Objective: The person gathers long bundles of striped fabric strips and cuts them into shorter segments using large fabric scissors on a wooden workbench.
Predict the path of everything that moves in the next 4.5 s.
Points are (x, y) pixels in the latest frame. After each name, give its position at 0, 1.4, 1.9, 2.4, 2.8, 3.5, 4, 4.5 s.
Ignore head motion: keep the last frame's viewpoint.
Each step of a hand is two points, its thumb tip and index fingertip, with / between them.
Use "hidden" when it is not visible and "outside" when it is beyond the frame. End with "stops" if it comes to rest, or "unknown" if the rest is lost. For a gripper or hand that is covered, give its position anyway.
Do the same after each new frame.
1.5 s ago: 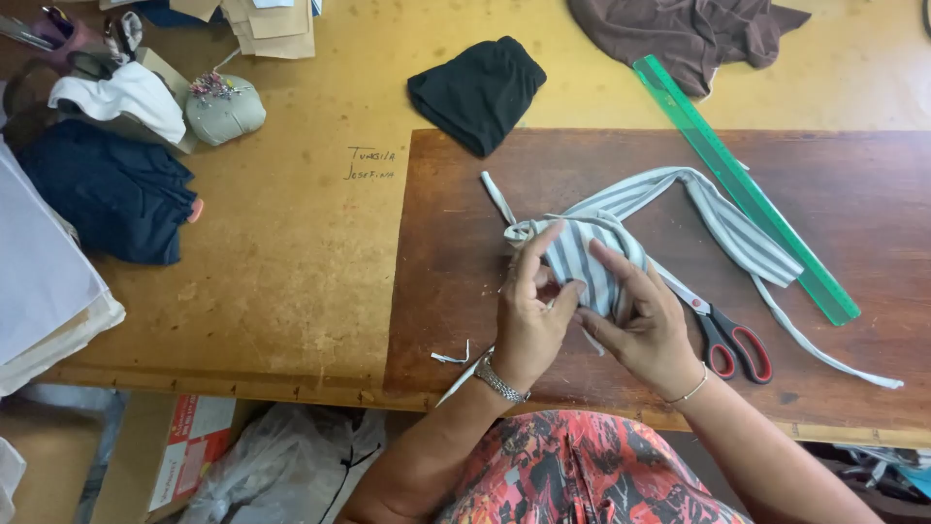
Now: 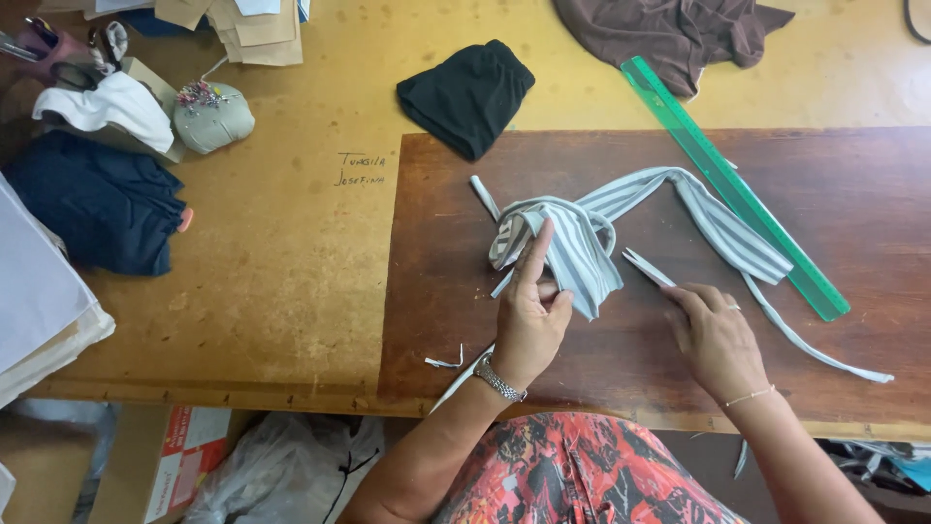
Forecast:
black and red fabric scissors: (681, 295) (653, 397) (651, 392) (648, 388) (637, 396) (614, 376) (617, 386) (617, 375)
grey and white striped fabric piece: (564, 252) (581, 235) (575, 234) (586, 242) (580, 239) (593, 253) (596, 246) (607, 259)
left hand: (558, 292)/(551, 223) (597, 296)/(563, 221) (579, 291)/(553, 225) (594, 309)/(566, 232) (585, 311)/(553, 229) (601, 337)/(564, 239) (601, 333)/(565, 231) (607, 357)/(587, 257)
right hand: (672, 314)/(666, 291) (643, 452)/(651, 414) (632, 442)/(649, 403) (635, 443)/(644, 398) (638, 462)/(633, 420) (615, 439)/(600, 399) (611, 446)/(614, 416) (604, 435)/(628, 424)

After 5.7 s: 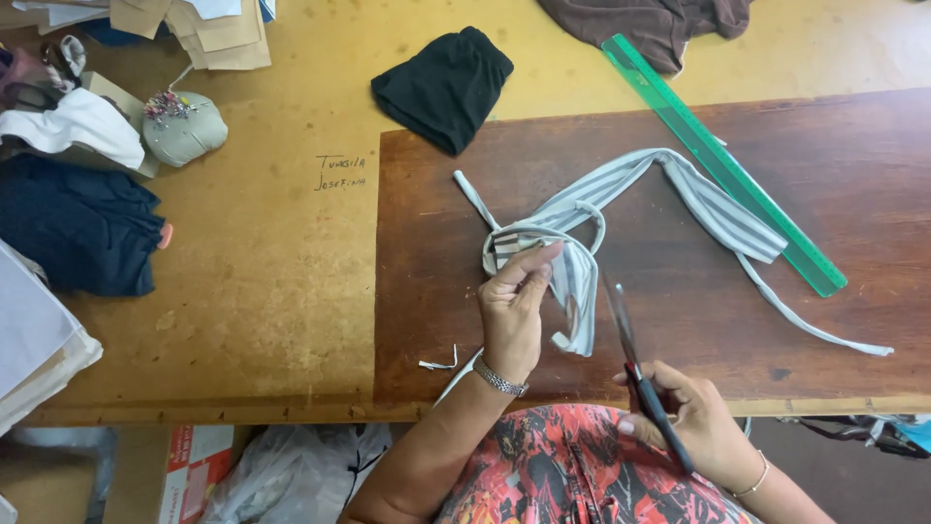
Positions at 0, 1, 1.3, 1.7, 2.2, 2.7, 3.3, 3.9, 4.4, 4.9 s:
black and red fabric scissors: (636, 371) (628, 384) (621, 381) (614, 376) (597, 350) (605, 360) (622, 379) (617, 375) stops
grey and white striped fabric piece: (560, 269) (565, 240) (563, 236) (560, 238) (575, 253) (577, 253) (571, 247) (573, 245) (581, 244) (577, 236)
left hand: (550, 265)/(559, 247) (561, 282)/(554, 238) (556, 280)/(551, 233) (563, 288)/(544, 233) (585, 319)/(552, 244) (584, 319)/(554, 244) (560, 268)/(547, 221) (569, 295)/(546, 226) (578, 304)/(561, 232) (582, 315)/(548, 223)
right hand: (617, 425)/(618, 389) (626, 441)/(625, 421) (617, 436)/(622, 418) (615, 432)/(640, 420) (588, 406)/(595, 382) (594, 415)/(605, 399) (607, 426)/(625, 408) (610, 430)/(609, 401) (603, 424)/(633, 410) (609, 433)/(609, 402)

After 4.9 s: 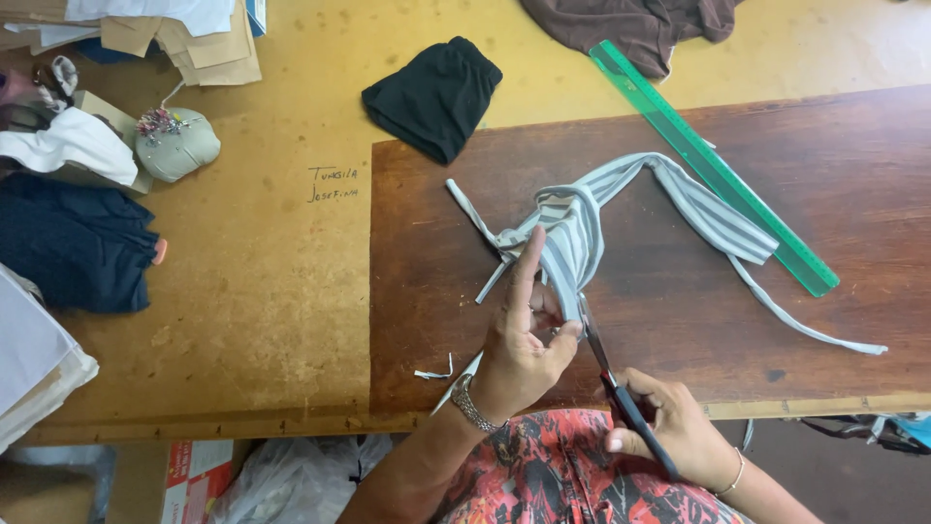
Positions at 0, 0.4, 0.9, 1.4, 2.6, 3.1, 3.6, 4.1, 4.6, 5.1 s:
grey and white striped fabric piece: (566, 245) (575, 245) (582, 244) (580, 254) (562, 254) (574, 254) (566, 263) (578, 267) (576, 250) (578, 252)
left hand: (573, 323)/(536, 233) (577, 342)/(539, 248) (582, 345)/(547, 250) (559, 281)/(539, 225) (561, 309)/(536, 238) (570, 314)/(554, 245) (550, 257)/(522, 212) (532, 258)/(559, 246) (556, 285)/(554, 224) (565, 302)/(558, 230)
right hand: (605, 440)/(606, 408) (599, 427)/(618, 407) (603, 433)/(625, 424) (598, 437)/(625, 422) (603, 436)/(589, 400) (589, 432)/(625, 420) (600, 438)/(631, 425) (609, 430)/(632, 416) (606, 423)/(630, 410) (602, 420)/(614, 397)

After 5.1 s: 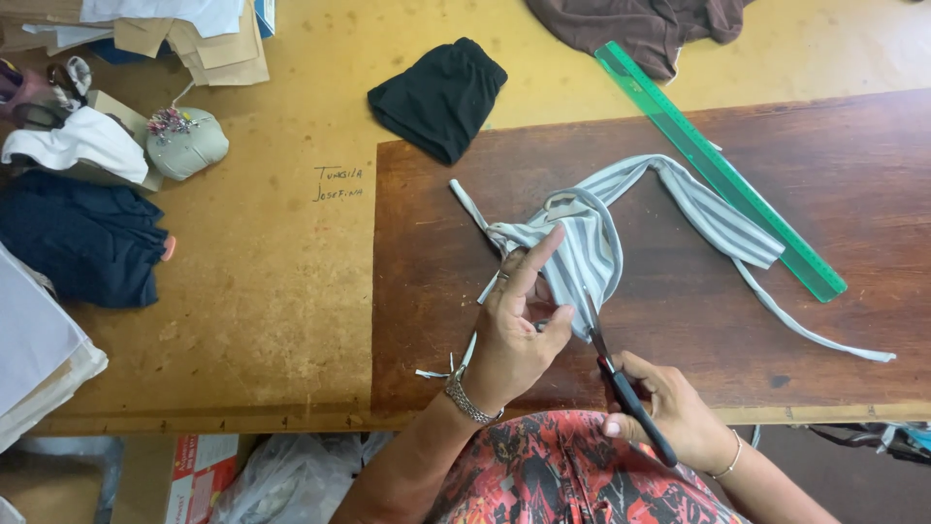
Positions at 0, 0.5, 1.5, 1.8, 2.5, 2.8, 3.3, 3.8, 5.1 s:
black and red fabric scissors: (608, 364) (608, 380) (607, 377) (608, 381) (616, 384) (612, 382) (603, 367) (601, 366) (647, 261)
grey and white striped fabric piece: (579, 253) (581, 255) (595, 262) (589, 273) (564, 253) (562, 255) (576, 266) (589, 273) (585, 287)
left hand: (566, 303)/(559, 231) (563, 306)/(557, 232) (575, 327)/(561, 239) (553, 266)/(546, 232) (536, 288)/(532, 233) (540, 294)/(519, 230) (552, 309)/(529, 233) (552, 322)/(542, 239) (569, 295)/(553, 220)
right hand: (602, 422)/(615, 399) (604, 438)/(608, 408) (595, 433)/(627, 421) (597, 436)/(622, 421) (609, 438)/(622, 416) (610, 440)/(616, 414) (600, 430)/(610, 408) (601, 430)/(627, 406) (586, 306)/(613, 266)

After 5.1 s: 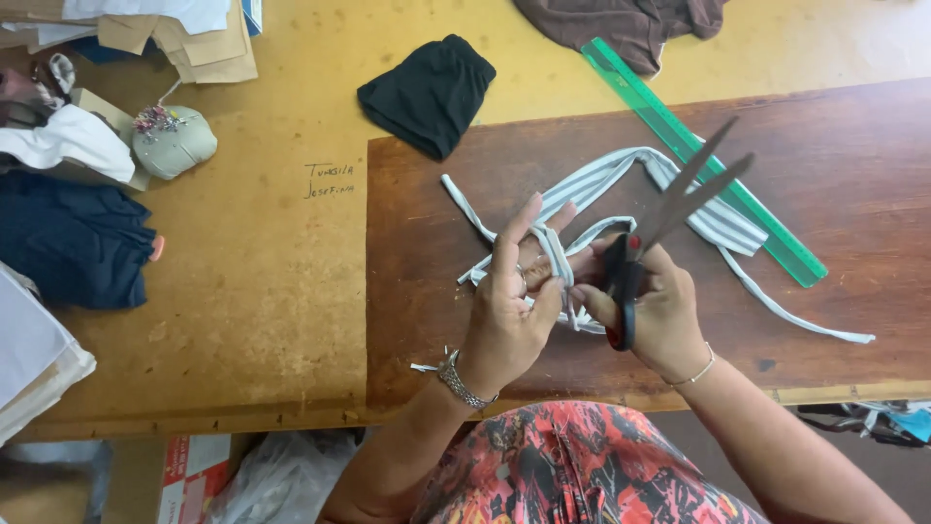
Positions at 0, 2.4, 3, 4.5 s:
black and red fabric scissors: (634, 245) (824, 369) (664, 235) (641, 255)
grey and white striped fabric piece: (575, 269) (629, 236) stops
thin striped fabric strip: (556, 269) (605, 334) (577, 292) (566, 307)
left hand: (559, 278)/(542, 204) (487, 309)/(498, 302) (580, 349)/(577, 345) (560, 277)/(551, 267)
right hand: (576, 291)/(602, 251) (855, 390)/(813, 335) (585, 296)/(606, 251) (579, 309)/(597, 269)

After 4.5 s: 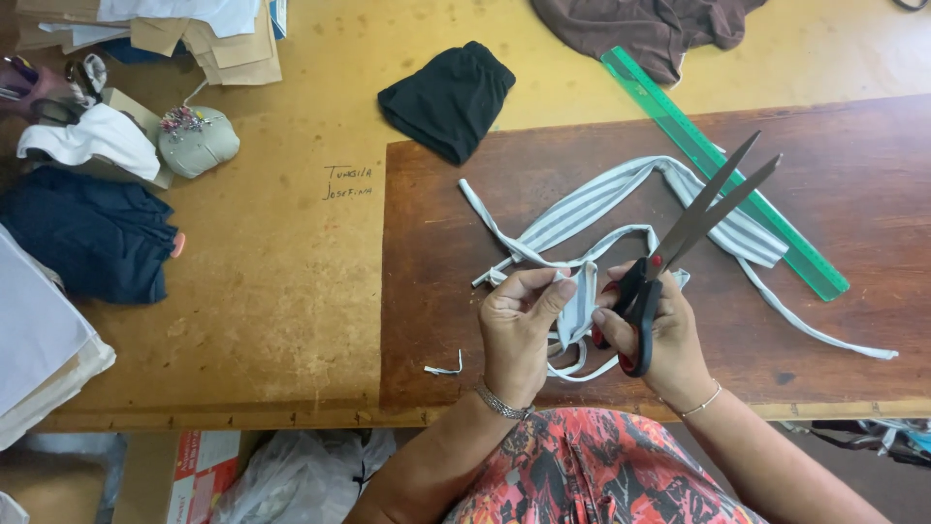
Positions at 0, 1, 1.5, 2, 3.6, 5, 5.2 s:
black and red fabric scissors: (656, 262) (703, 225) (807, 176) (913, 239) (857, 222) stops
grey and white striped fabric piece: (647, 247) (647, 247) (647, 247) (647, 247) (170, 207) (342, 173) (342, 173)
thin striped fabric strip: (576, 313) (594, 316) (452, 291) (320, 218) (323, 249) stops
long striped fabric band with thin ends: (659, 162) (659, 162) (659, 162) (659, 162) (659, 162) (572, 327) (577, 320)
left hand: (573, 282)/(564, 272) (592, 312)/(579, 283) (387, 232)/(394, 219) (302, 179)/(302, 161) (144, 206)/(172, 226) (615, 338)/(610, 321) (641, 338)/(640, 330)
right hand: (591, 315)/(610, 276) (617, 287)/(639, 240) (717, 249)/(747, 202) (897, 269)/(911, 235) (708, 287)/(710, 269) (674, 365)/(673, 337) (671, 358)/(664, 330)

